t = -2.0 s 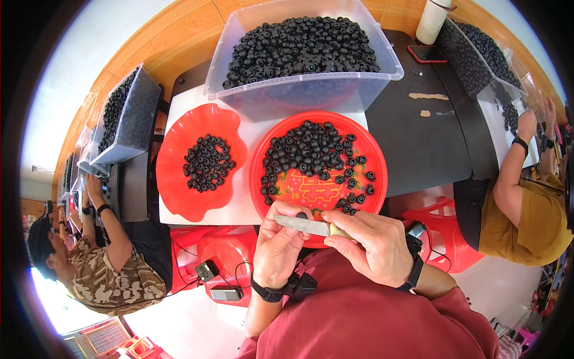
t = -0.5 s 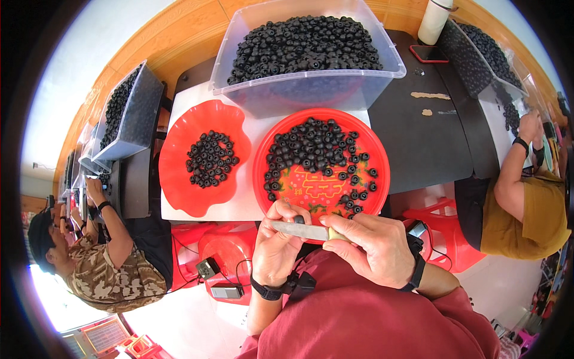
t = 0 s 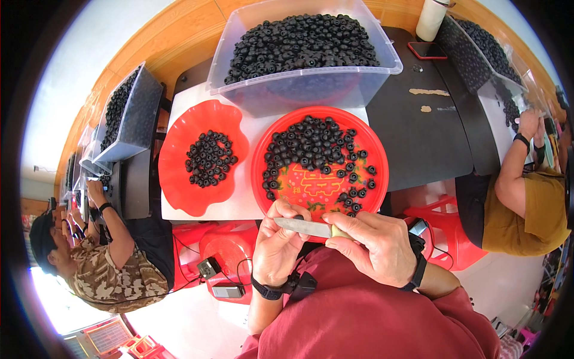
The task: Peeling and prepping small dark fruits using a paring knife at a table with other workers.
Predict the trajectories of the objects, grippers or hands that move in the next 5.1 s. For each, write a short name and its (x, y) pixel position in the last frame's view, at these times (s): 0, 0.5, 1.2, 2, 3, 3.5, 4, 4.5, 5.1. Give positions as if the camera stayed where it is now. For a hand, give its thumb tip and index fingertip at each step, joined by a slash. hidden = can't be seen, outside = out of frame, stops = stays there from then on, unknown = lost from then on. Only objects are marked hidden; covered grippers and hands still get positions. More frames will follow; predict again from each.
paring knife with pale green handle: (323, 230) (326, 229) (325, 225) (341, 193) (356, 207) (320, 221) (332, 231) (327, 227) (324, 224)
small dark fruit: (298, 218) (298, 217) (274, 208) (240, 194) hidden hidden hidden hidden hidden
small dark fruit: hidden hidden hidden (294, 220) (299, 218) (302, 215) stops
left hand: (291, 226)/(288, 215) (290, 221)/(287, 212) (293, 223)/(290, 214) (233, 206)/(236, 192) (310, 214)/(305, 209) (315, 224)/(312, 198) (297, 217)/(300, 206) (296, 223)/(299, 211) (296, 220)/(297, 210)
right hand: (331, 243)/(332, 216) (333, 242)/(335, 214) (332, 237)/(333, 215) (342, 215)/(344, 215) (348, 219)/(351, 212) (326, 234)/(321, 212) (333, 249)/(341, 217) (331, 242)/(342, 215) (329, 237)/(338, 213)

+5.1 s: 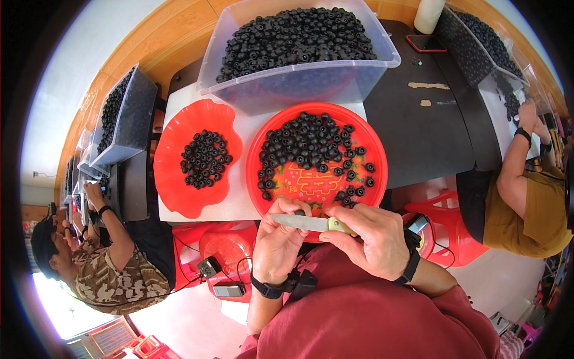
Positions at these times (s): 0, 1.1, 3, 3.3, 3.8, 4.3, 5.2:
paring knife with pale green handle: (320, 224) (325, 227) (321, 228) (327, 210) (327, 232) (332, 216) (349, 196)
small dark fruit: (300, 214) (296, 218) (296, 216) (308, 235) (301, 224) (305, 229) hidden
left hand: (291, 221)/(292, 210) (287, 222)/(284, 214) (288, 222)/(286, 214) (296, 231)/(294, 222) (294, 228)/(292, 220) (298, 229)/(294, 223) (279, 212)/(268, 198)
right hand: (325, 238)/(335, 213) (330, 240)/(340, 217) (325, 241)/(336, 219) (330, 227)/(339, 209) (330, 246)/(340, 225) (332, 233)/(341, 212) (346, 214)/(349, 209)

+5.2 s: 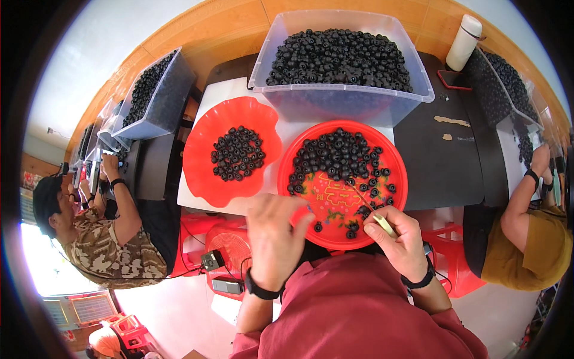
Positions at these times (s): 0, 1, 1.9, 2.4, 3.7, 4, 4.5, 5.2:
paring knife with pale green handle: (372, 212) (345, 219) (335, 253) (348, 236) (353, 232) (348, 237) stops
small dark fruit: (318, 227) (341, 229) (336, 216) (332, 221) stops
left hand: (306, 216)/(299, 202) (332, 217)/(342, 216) (326, 217)/(331, 210) (318, 228)/(323, 217) stops
right hand: (367, 227)/(370, 223) (342, 235)/(348, 211) (348, 248)/(345, 222) (348, 252)/(362, 226) (355, 244)/(364, 225) (350, 251)/(361, 232) (355, 248)/(367, 230) (352, 253)/(364, 233)

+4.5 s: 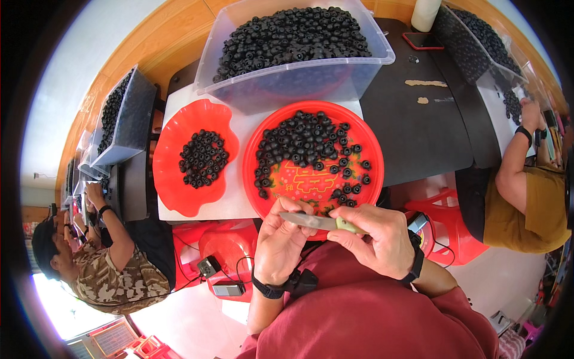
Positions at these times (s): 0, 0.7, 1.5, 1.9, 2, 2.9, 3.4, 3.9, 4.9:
paring knife with pale green handle: (328, 223) (326, 227) (328, 224) (330, 227) (330, 226) (331, 228) (332, 227) (337, 214) (385, 195)
small dark fruit: (300, 213) (299, 215) (302, 215) (303, 215) (304, 214) (308, 217) (310, 217) (331, 231) hidden
left hand: (291, 218)/(292, 210) (289, 220)/(291, 212) (295, 219)/(298, 215) (294, 218)/(295, 214) (294, 218)/(295, 214) (301, 218)/(301, 216) (300, 222)/(303, 217) (319, 228)/(319, 211) outside/(174, 355)
right hand: (330, 237)/(341, 215) (329, 242)/(338, 218) (331, 237)/(340, 217) (332, 241)/(342, 220) (332, 241)/(342, 220) (335, 241)/(343, 222) (334, 242)/(343, 222) (331, 235)/(341, 215) (380, 209)/(379, 208)

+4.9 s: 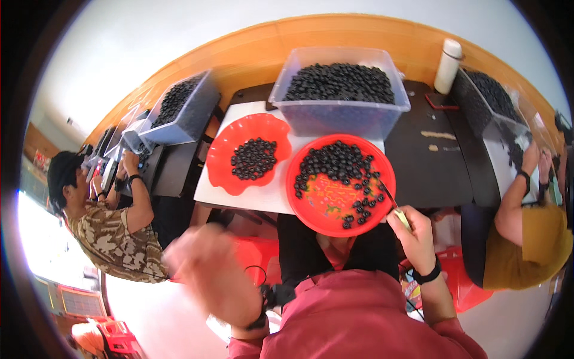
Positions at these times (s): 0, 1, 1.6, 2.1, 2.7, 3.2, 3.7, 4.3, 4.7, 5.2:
paring knife with pale green handle: (396, 206) (381, 194) (363, 180) (386, 204) (352, 208) (345, 210) (349, 209) (347, 209) stops
small dark fruit: hidden hidden hidden hidden (341, 213) (336, 206) (332, 200) stops
left hand: (196, 285)/(189, 266) (260, 292)/(254, 286) (295, 250)/(294, 241) (354, 223)/(356, 207) (335, 205)/(333, 194) (334, 210)/(339, 200) (322, 204)/(327, 195) stops
right hand: (390, 216)/(390, 219) (384, 204)/(383, 202) (364, 196)/(365, 188) (383, 209)/(386, 210) (353, 219)/(351, 201) (346, 218)/(346, 200) (354, 221)/(360, 200) (352, 223)/(359, 203) (352, 222)/(359, 203) (352, 218)/(356, 198)

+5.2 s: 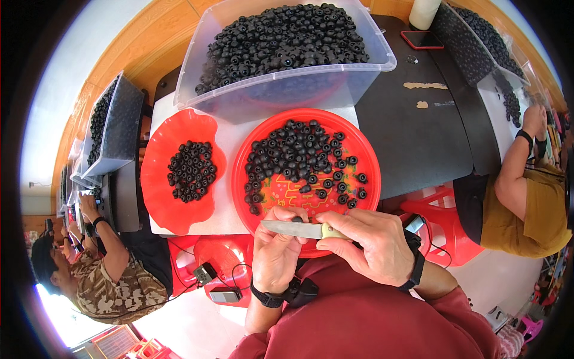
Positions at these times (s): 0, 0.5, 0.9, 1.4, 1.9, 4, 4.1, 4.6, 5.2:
paring knife with pale green handle: (314, 231) (325, 226) (318, 231) (320, 234) (324, 221) (349, 206) (347, 207) (349, 211) (360, 211)
small dark fruit: (297, 220) (290, 226) (290, 221) (290, 221) (304, 233) hidden hidden hidden hidden
left hand: (286, 229)/(288, 216) (276, 226)/(279, 220) (280, 230)/(282, 218) (280, 229)/(281, 218) (293, 233)/(297, 222) outside/(193, 290) outside outside (290, 258)/(279, 250)
right hand: (325, 244)/(327, 216) (332, 243)/(337, 216) (328, 249)/(332, 221) (328, 250)/(333, 222) (327, 238)/(328, 211) (353, 224)/(355, 207) (351, 227)/(352, 211) (352, 229)/(354, 211) (360, 226)/(361, 209)

